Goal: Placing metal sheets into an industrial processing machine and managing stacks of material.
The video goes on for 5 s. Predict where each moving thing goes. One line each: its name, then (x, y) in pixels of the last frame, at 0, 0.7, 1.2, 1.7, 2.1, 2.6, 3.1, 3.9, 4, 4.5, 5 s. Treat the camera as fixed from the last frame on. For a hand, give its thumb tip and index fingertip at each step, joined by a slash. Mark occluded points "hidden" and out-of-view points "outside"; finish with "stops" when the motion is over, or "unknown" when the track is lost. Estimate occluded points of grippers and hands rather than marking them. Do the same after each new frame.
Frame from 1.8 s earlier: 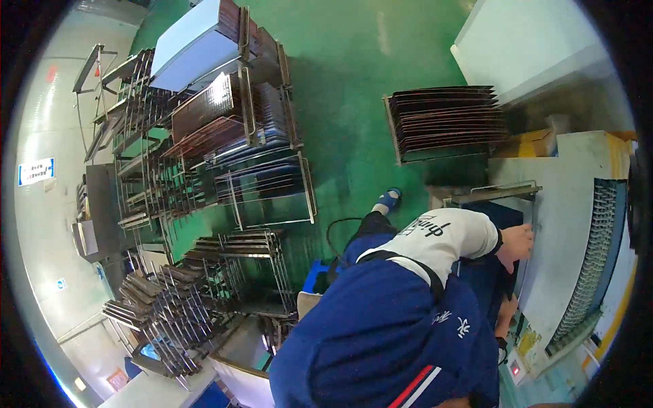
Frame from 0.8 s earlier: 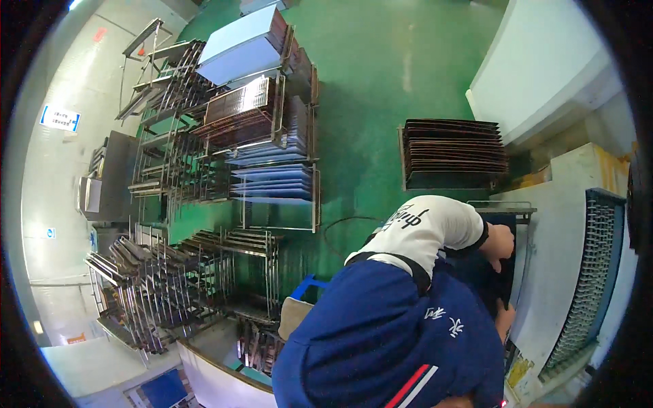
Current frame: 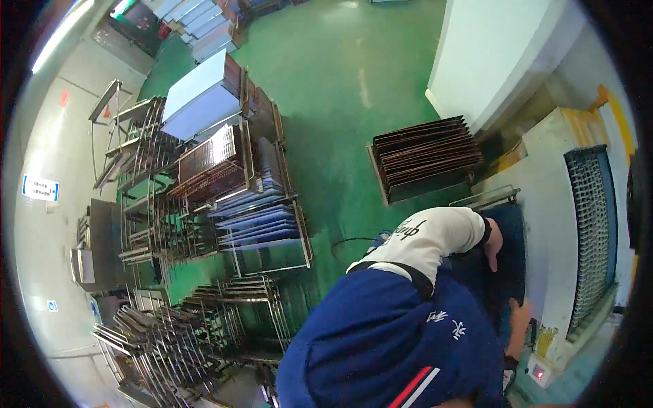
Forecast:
blue coated metal sheet: hidden (591, 292) (585, 257) (581, 244) (587, 246) (601, 241) stops
stack of dark blue metal sheets: (504, 275) (470, 312) (464, 297) (456, 289) (454, 287) (452, 286) (453, 277) (478, 300) stops
black smartphone: hidden hidden hidden hidden hidden hidden hidden (328, 360) (328, 360) (322, 345) (325, 336)
left hand: (491, 273)/(484, 254) (485, 272)/(478, 248) (483, 268)/(477, 245) (482, 265)/(477, 243) (480, 262)/(478, 242) (478, 262)/(475, 242) (481, 259)/(478, 237) (477, 300)/(485, 302) (457, 314)/(463, 317) (407, 314)/(412, 309) (393, 319)/(398, 313)
right hand: (511, 303)/(516, 301) (585, 347)/(586, 346) (577, 293)/(575, 294) (569, 268)/(566, 264) (575, 266)/(571, 259) (578, 265)/(574, 259) (514, 290)/(508, 285) (312, 366)/(312, 362) (313, 358)/(311, 352) (325, 340)/(320, 335) (331, 333)/(327, 330)

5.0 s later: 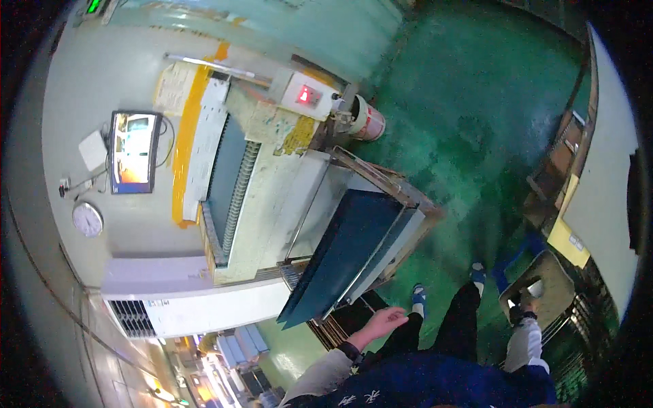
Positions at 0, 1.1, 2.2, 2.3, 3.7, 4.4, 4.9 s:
black smartphone: (524, 296) (361, 345) (362, 362) (366, 361) hidden hidden hidden
left hand: (406, 319)/(405, 311) (353, 329)/(362, 321) (369, 371)/(375, 359) (371, 368)/(378, 356) (374, 345)/(382, 341) (390, 350)/(397, 347) (356, 360)/(363, 358)
right hand: (521, 288)/(523, 292) (367, 332)/(376, 323) (327, 233)/(331, 222) (328, 231)/(331, 221) (333, 247)/(340, 234) (342, 243)/(345, 233) (339, 240)/(338, 233)

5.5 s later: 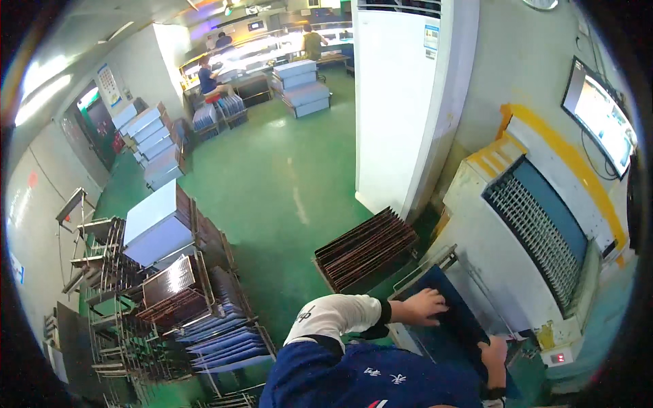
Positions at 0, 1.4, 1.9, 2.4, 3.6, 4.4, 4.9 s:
blue coated metal sheet: hidden (559, 245) (557, 248) (559, 243) (559, 238) (544, 227) (544, 227)
stack of dark blue metal sheets: (456, 326) (449, 345) (443, 348) (445, 349) (445, 351) (443, 334) (445, 333)
left hand: (435, 324)/(445, 309) (439, 312)/(432, 300) (437, 314)/(430, 301) (435, 320)/(430, 301) (436, 319)/(427, 303) (445, 317)/(433, 301) (449, 317)/(442, 303)
right hand: (478, 346)/(484, 341) (530, 283)/(529, 286) (520, 276)/(518, 279) (525, 270)/(519, 273) (526, 266)/(516, 267) (461, 340)/(459, 343) (464, 341)/(465, 344)

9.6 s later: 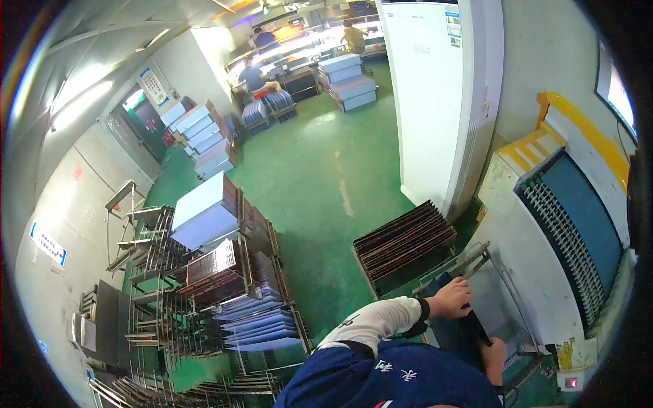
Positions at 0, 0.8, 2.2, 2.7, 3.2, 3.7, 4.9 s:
left hand: (467, 309)/(467, 301) (463, 317)/(461, 307) stops

